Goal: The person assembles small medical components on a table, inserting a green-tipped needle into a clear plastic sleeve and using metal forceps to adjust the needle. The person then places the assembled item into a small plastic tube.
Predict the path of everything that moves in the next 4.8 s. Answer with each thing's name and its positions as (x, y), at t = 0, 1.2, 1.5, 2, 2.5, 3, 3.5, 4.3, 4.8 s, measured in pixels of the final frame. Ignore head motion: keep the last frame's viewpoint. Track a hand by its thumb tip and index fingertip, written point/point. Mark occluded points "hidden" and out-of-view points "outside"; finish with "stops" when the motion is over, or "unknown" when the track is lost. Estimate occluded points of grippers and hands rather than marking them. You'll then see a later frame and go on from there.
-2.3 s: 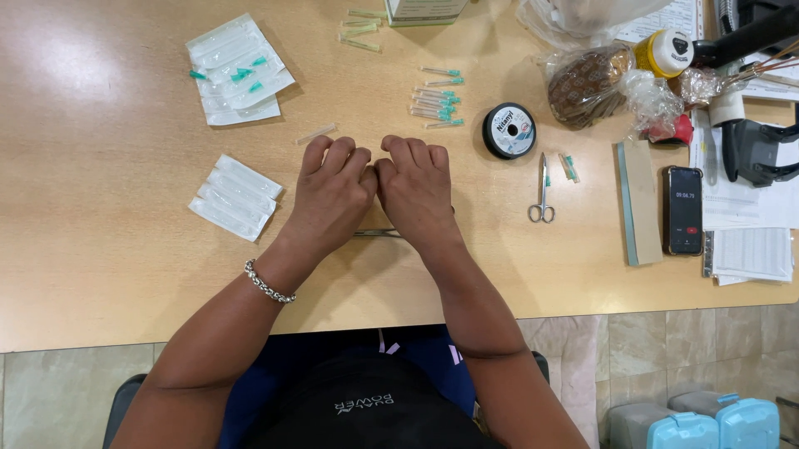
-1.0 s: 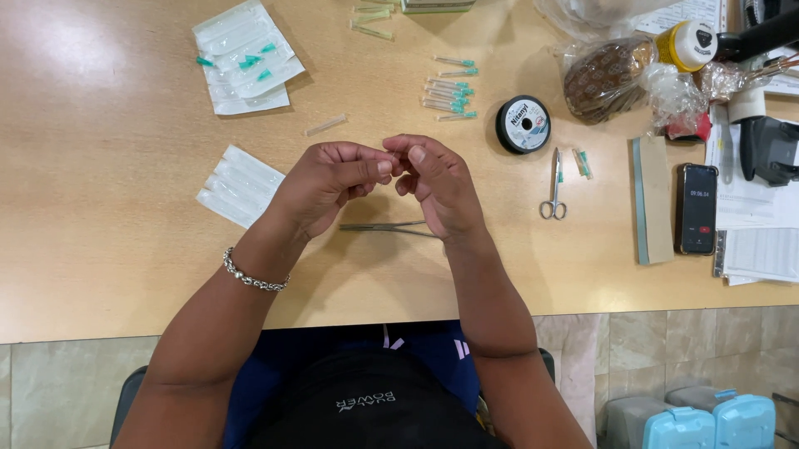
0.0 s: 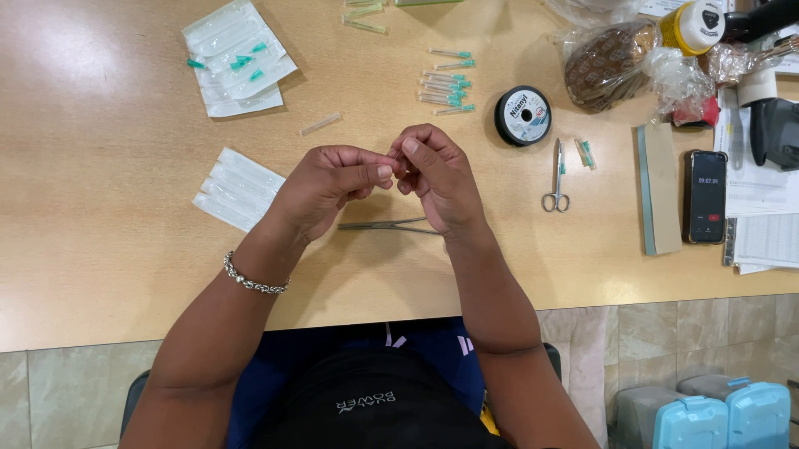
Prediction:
metal forceps: (395, 224) (395, 224) (395, 224) (395, 224) (395, 230) (408, 225) (401, 187) (385, 165) (382, 163)
left hand: (390, 172)/(392, 164) (389, 171)/(390, 165) (389, 172)/(390, 165) (388, 171)/(388, 165) (354, 132)/(359, 130) (346, 122)/(350, 118) (338, 113)/(340, 107) (371, 138)/(371, 132) (366, 137)/(367, 134)
right hand: (405, 142)/(398, 142) (403, 141)/(395, 141) (401, 144)/(395, 144) (411, 140)/(395, 142) (444, 237)/(431, 209) (457, 258)/(458, 233) (424, 284)/(383, 253) (436, 237)/(374, 233) (439, 224)/(387, 235)

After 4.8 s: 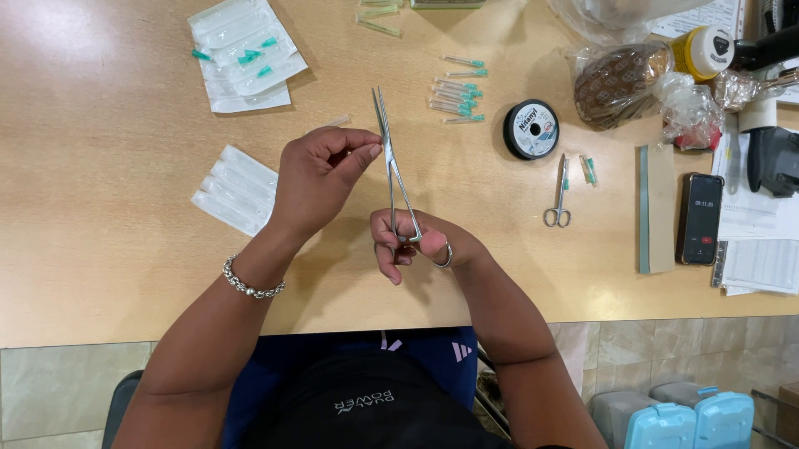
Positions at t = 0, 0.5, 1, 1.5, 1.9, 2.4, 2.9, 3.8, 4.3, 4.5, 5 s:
metal forceps: (393, 173) (391, 168) (395, 169) (386, 185) (396, 173) (392, 171) (391, 169) (407, 197) stops
thin needle with clear thread: (380, 138) (376, 135) (380, 136) (360, 118) (386, 144) (379, 141) (376, 138) (354, 134) (354, 144) stops
left hand: (378, 146)/(380, 143) (371, 140)/(372, 133) (371, 144)/(376, 136) (356, 125)/(365, 121) (377, 152)/(382, 150) (371, 150)/(378, 143) (369, 148)/(376, 141) (353, 148)/(353, 134) (351, 159)/(354, 141) (351, 159)/(354, 142) (349, 167)/(351, 149)
right hand: (450, 242)/(393, 246) (437, 231)/(407, 245) (447, 231)/(396, 244) (439, 265)/(371, 258) (459, 240)/(381, 249) (459, 230)/(396, 248) (453, 224)/(404, 248) (427, 274)/(442, 248) (429, 270)/(448, 246) (419, 266)/(444, 250) (422, 273)/(443, 254)

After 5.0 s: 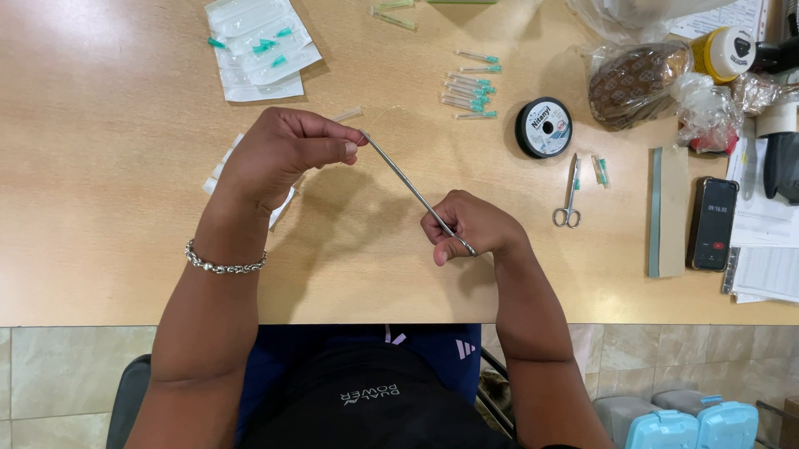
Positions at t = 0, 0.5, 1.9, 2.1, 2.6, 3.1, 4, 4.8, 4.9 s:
metal forceps: (418, 195) (414, 193) (408, 193) (408, 194) (408, 195) (423, 223) (389, 223) stops
thin needle with clear thread: (362, 137) (360, 136) (357, 136) (357, 137) (359, 138) hidden hidden (379, 119) (381, 126)
left hand: (358, 155)/(362, 137) (357, 152)/(360, 134) (353, 148)/(355, 134) (353, 149)/(356, 135) (357, 149)/(358, 135) (339, 124)/(346, 111) (330, 94)/(338, 80) (372, 129)/(374, 123) (373, 134)/(375, 129)
right hand: (428, 265)/(450, 248) (418, 260)/(445, 248) (411, 258)/(439, 247) (414, 265)/(440, 249) (411, 265)/(437, 248) (431, 299)/(454, 251) (431, 219)/(426, 215) (386, 111)/(386, 108) (385, 117)/(386, 114)

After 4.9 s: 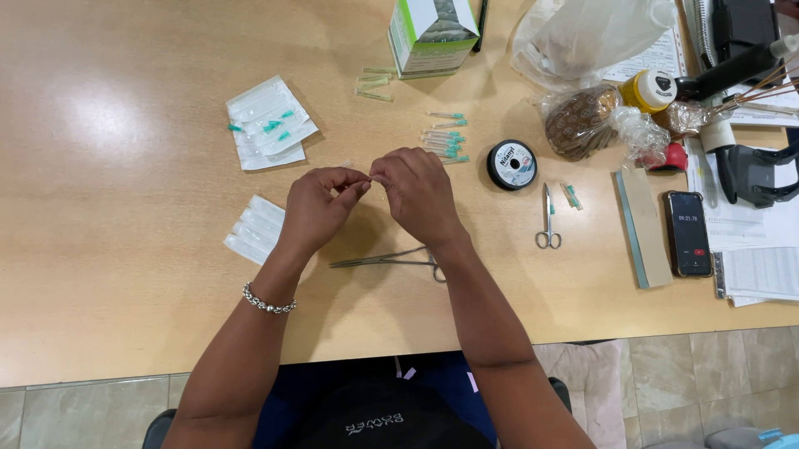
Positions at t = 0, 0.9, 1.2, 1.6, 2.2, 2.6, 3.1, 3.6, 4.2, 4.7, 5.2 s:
left hand: (366, 187)/(368, 183) (373, 193)/(373, 190) (364, 180)/(368, 173) (351, 173)/(355, 164) (368, 192)/(372, 184) (360, 180)/(363, 169) (361, 178)/(358, 162) (373, 207)/(379, 188) (365, 193)/(369, 169) (370, 199)/(373, 175) (371, 200)/(378, 183)
right hand: (374, 172)/(375, 170) (379, 172)/(378, 173) (375, 177)/(374, 177) (367, 190)/(373, 190) (373, 186)/(363, 163) (371, 187)/(372, 189) (381, 182)/(375, 185) (383, 177)/(380, 178) (376, 184)/(377, 186) (378, 179)/(377, 182) (385, 176)/(381, 180)

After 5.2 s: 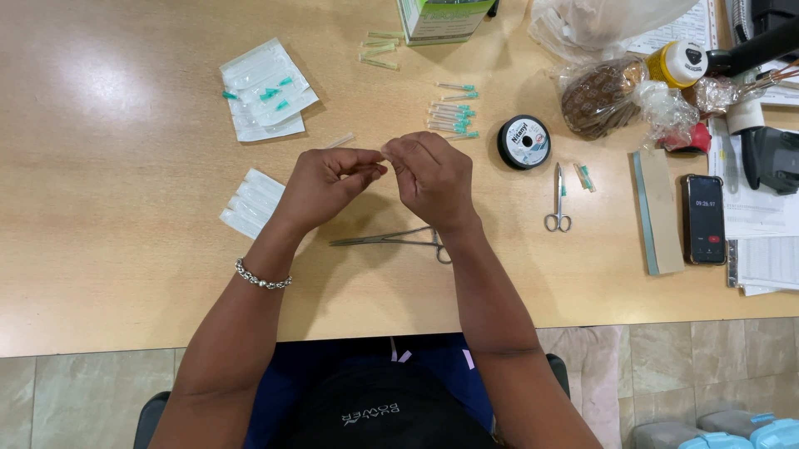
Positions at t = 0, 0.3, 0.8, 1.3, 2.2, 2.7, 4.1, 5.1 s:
thin needle with clear thread: (383, 162) (380, 158) (374, 150) (361, 142) (342, 129) (366, 176) (387, 179) (376, 158)
left hand: (375, 175)/(382, 156) (375, 173)/(378, 152) (371, 159)/(371, 143) (366, 151)/(362, 133) (347, 144)/(349, 118) (362, 190)/(371, 166) (381, 194)/(386, 177) (376, 163)/(375, 150)
right hand: (390, 148)/(386, 152) (387, 148)/(381, 151) (387, 152)/(380, 156) (378, 162)/(373, 169) (381, 163)/(376, 171) (405, 141)/(404, 142) (396, 153)/(397, 155) (387, 160)/(384, 167)

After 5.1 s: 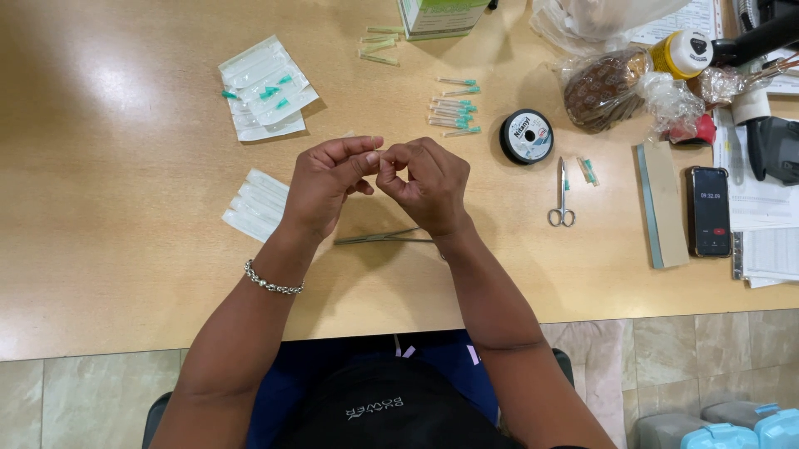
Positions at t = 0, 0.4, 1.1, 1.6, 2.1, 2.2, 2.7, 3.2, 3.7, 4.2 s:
thin needle with clear thread: (378, 151) (380, 152) (382, 158) (385, 177) (382, 189) (379, 175) (382, 158) (380, 162) (380, 152) (379, 147)
left hand: (378, 156)/(376, 143) (378, 157)/(378, 146) (380, 166)/(375, 151) (383, 192)/(375, 156) (377, 198)/(375, 153) (376, 186)/(370, 142) (381, 166)/(371, 138) (371, 169)/(364, 134) (372, 160)/(359, 124) (371, 155)/(354, 123)
right hand: (389, 153)/(386, 160) (391, 154)/(386, 162) (399, 151)/(398, 151) (397, 181)/(382, 153) (382, 185)/(379, 182) (380, 172)/(379, 170) (387, 153)/(387, 155) (385, 159)/(381, 155) (386, 163)/(395, 139) (380, 175)/(394, 133)

